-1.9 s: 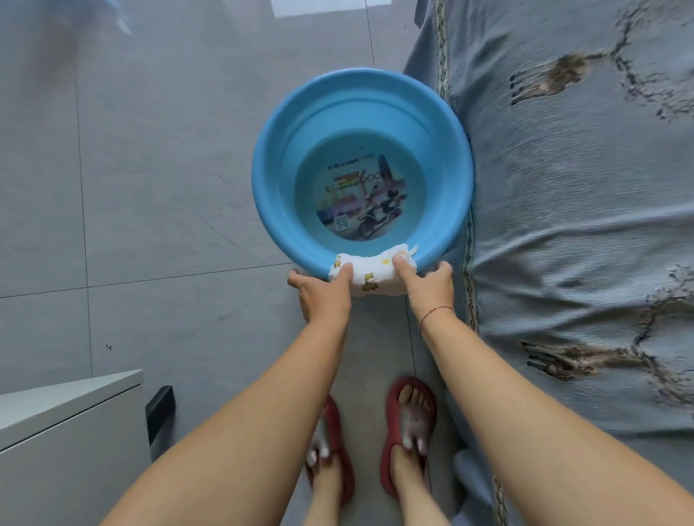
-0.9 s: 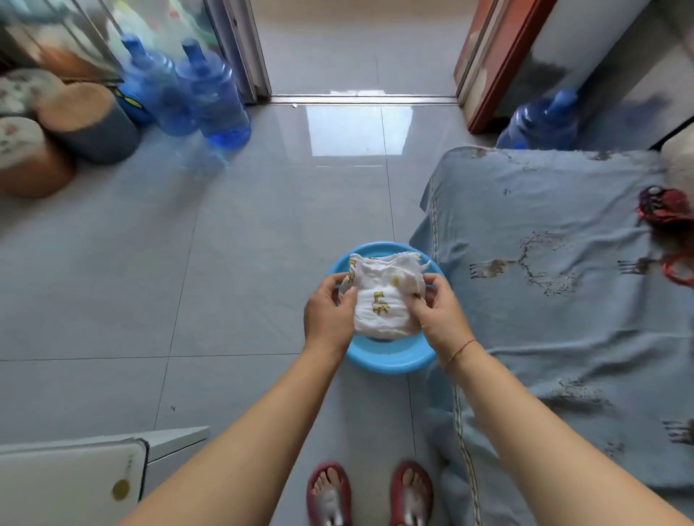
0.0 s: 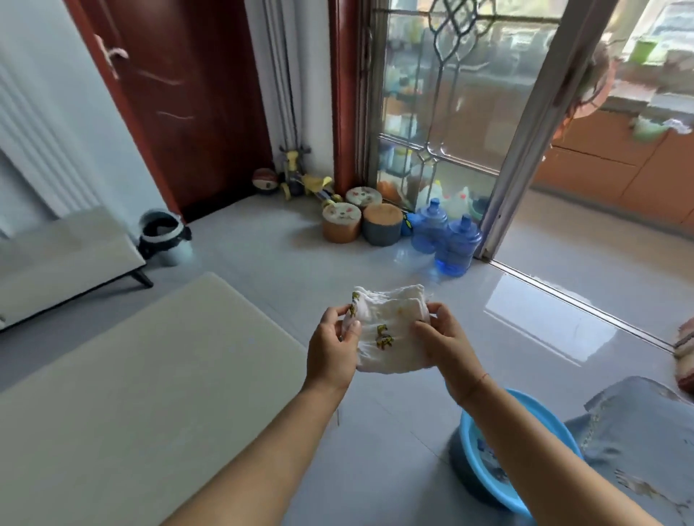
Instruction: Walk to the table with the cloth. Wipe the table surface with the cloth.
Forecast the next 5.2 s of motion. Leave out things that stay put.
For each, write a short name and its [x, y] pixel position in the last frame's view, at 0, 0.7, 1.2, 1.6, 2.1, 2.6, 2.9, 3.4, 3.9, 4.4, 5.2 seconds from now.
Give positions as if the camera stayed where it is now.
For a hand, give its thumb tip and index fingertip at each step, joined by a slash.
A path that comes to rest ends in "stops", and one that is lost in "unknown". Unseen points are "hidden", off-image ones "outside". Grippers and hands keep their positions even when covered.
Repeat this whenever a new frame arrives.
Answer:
white patterned cloth: [389, 330] outside hidden hidden hidden outside outside outside outside outside outside
left hand: [357, 319]/[356, 306] outside unknown
right hand: [407, 324]/[411, 312] outside unknown

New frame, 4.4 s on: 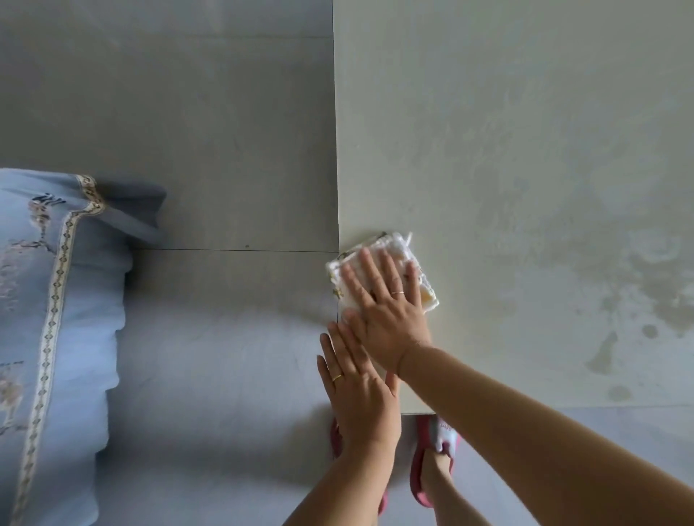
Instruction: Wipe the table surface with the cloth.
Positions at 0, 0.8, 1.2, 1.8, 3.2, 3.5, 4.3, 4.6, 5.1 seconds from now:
white patterned cloth: [382, 280] [422, 211] [433, 182] [373, 163] [416, 51] [414, 21] outside [397, 5] [458, 32]
left hand: [396, 365]/[344, 334] [382, 294]/[341, 267] [400, 253]/[366, 221] [390, 254]/[364, 224] [390, 125]/[355, 98] stops
right hand: [348, 306]/[347, 263] [378, 214]/[392, 186] [394, 179]/[409, 145] [350, 180]/[335, 152] [384, 50]/[392, 18] [387, 21]/outside outside [374, 14]/outside [432, 45]/[431, 11]

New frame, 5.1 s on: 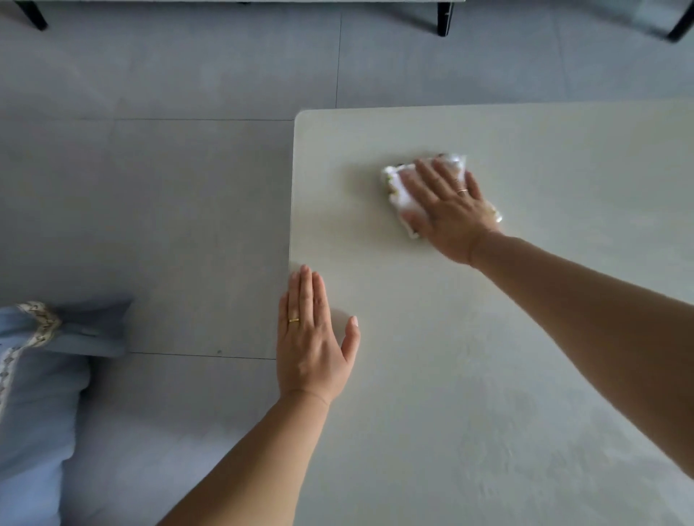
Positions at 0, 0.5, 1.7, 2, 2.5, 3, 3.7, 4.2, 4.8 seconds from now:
white patterned cloth: [438, 196] [504, 258] [532, 408] [485, 496] outside outside outside outside outside
left hand: [349, 316]/[312, 277] [350, 318]/[313, 278] [388, 419]/[369, 365] [388, 436]/[363, 374] outside/[388, 481] outside/[389, 483] outside/[408, 494] outside outside
right hand: [408, 210]/[407, 169] [467, 253]/[488, 215] [495, 413]/[501, 365] [456, 518]/[449, 458] outside/[530, 495] outside outside outside outside

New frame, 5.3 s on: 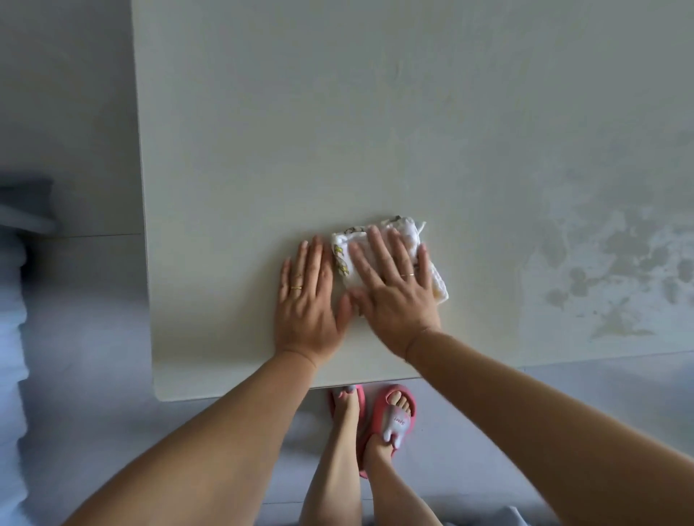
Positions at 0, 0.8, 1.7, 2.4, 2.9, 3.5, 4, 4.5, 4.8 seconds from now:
white patterned cloth: [387, 264] [383, 222] [396, 148] [416, 75] [387, 52] outside outside outside outside
left hand: [346, 289]/[321, 249] [341, 294]/[323, 247] [352, 164]/[328, 132] [350, 169]/[326, 130] [352, 53]/[317, 27] [343, 57]/[313, 24] [343, 59]/[313, 28] [343, 58]/[315, 31] [345, 5]/outside
right hand: [354, 286]/[355, 242] [350, 235]/[360, 193] [368, 175]/[359, 141] [381, 84]/[387, 48] [362, 82]/[348, 44] outside outside outside outside

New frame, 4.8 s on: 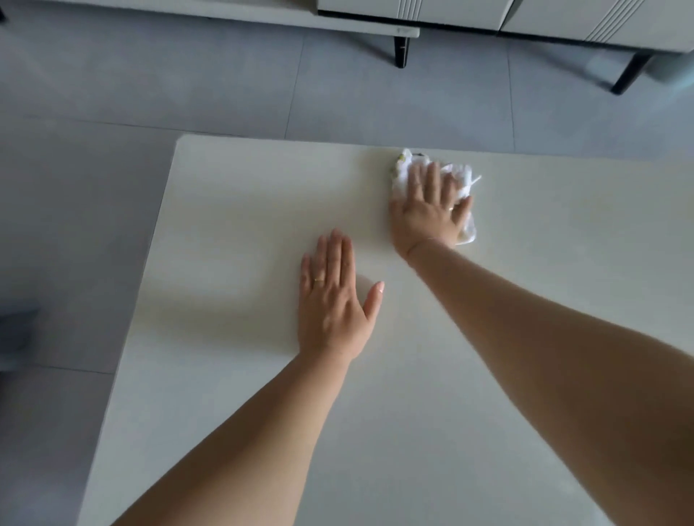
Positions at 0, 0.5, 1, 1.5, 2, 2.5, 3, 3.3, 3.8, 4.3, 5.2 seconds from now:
white patterned cloth: [434, 196] [360, 174] [491, 172] [563, 191] [548, 238] [500, 280] [521, 325] [590, 346] [561, 425] [559, 490] outside
left hand: [375, 281]/[343, 238] [372, 286]/[341, 250] [372, 283]/[340, 241] [375, 283]/[339, 240] [379, 288]/[342, 245] [453, 339]/[422, 292] [455, 337]/[423, 290] [464, 350]/[428, 301] [485, 463]/[451, 401] [484, 470]/[454, 402] outside
right hand: [398, 193]/[415, 162] [334, 175]/[337, 142] [460, 170]/[474, 141] [526, 186]/[544, 160] [517, 247]/[519, 212] [464, 285]/[466, 246] [489, 340]/[483, 297] [550, 331]/[569, 297] [520, 414]/[533, 369] [523, 503]/[518, 446] outside

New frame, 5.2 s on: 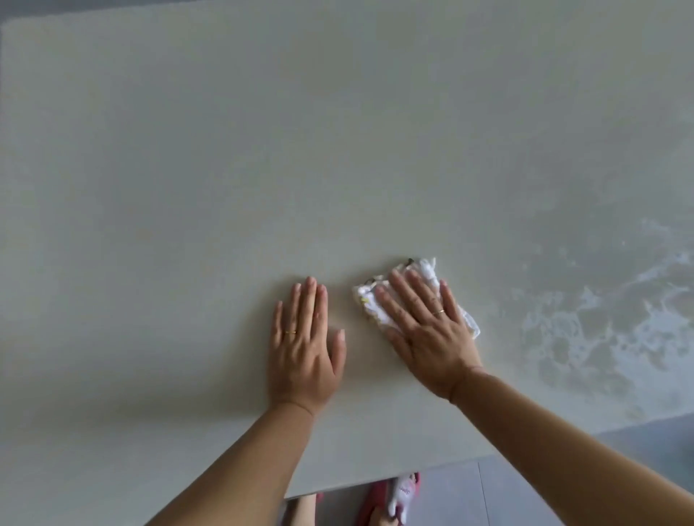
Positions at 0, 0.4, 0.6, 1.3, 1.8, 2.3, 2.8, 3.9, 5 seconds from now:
white patterned cloth: [414, 305] [398, 350] [457, 339] [438, 418] [405, 439] [567, 404] [597, 371] [492, 333] [524, 199]
left hand: [334, 329]/[316, 289] [335, 333]/[317, 288] [336, 331]/[317, 288] [329, 409]/[311, 364] [328, 413]/[310, 362] [388, 404]/[367, 357] [443, 375]/[419, 334] [440, 375]/[412, 337] [425, 268]/[399, 232]
right hand: [391, 324]/[384, 285] [375, 374]/[367, 331] [425, 343]/[441, 299] [417, 442]/[409, 397] [371, 464]/[376, 414] [530, 395]/[551, 354] [563, 366]/[569, 325] [474, 364]/[451, 325] [488, 194]/[501, 165]

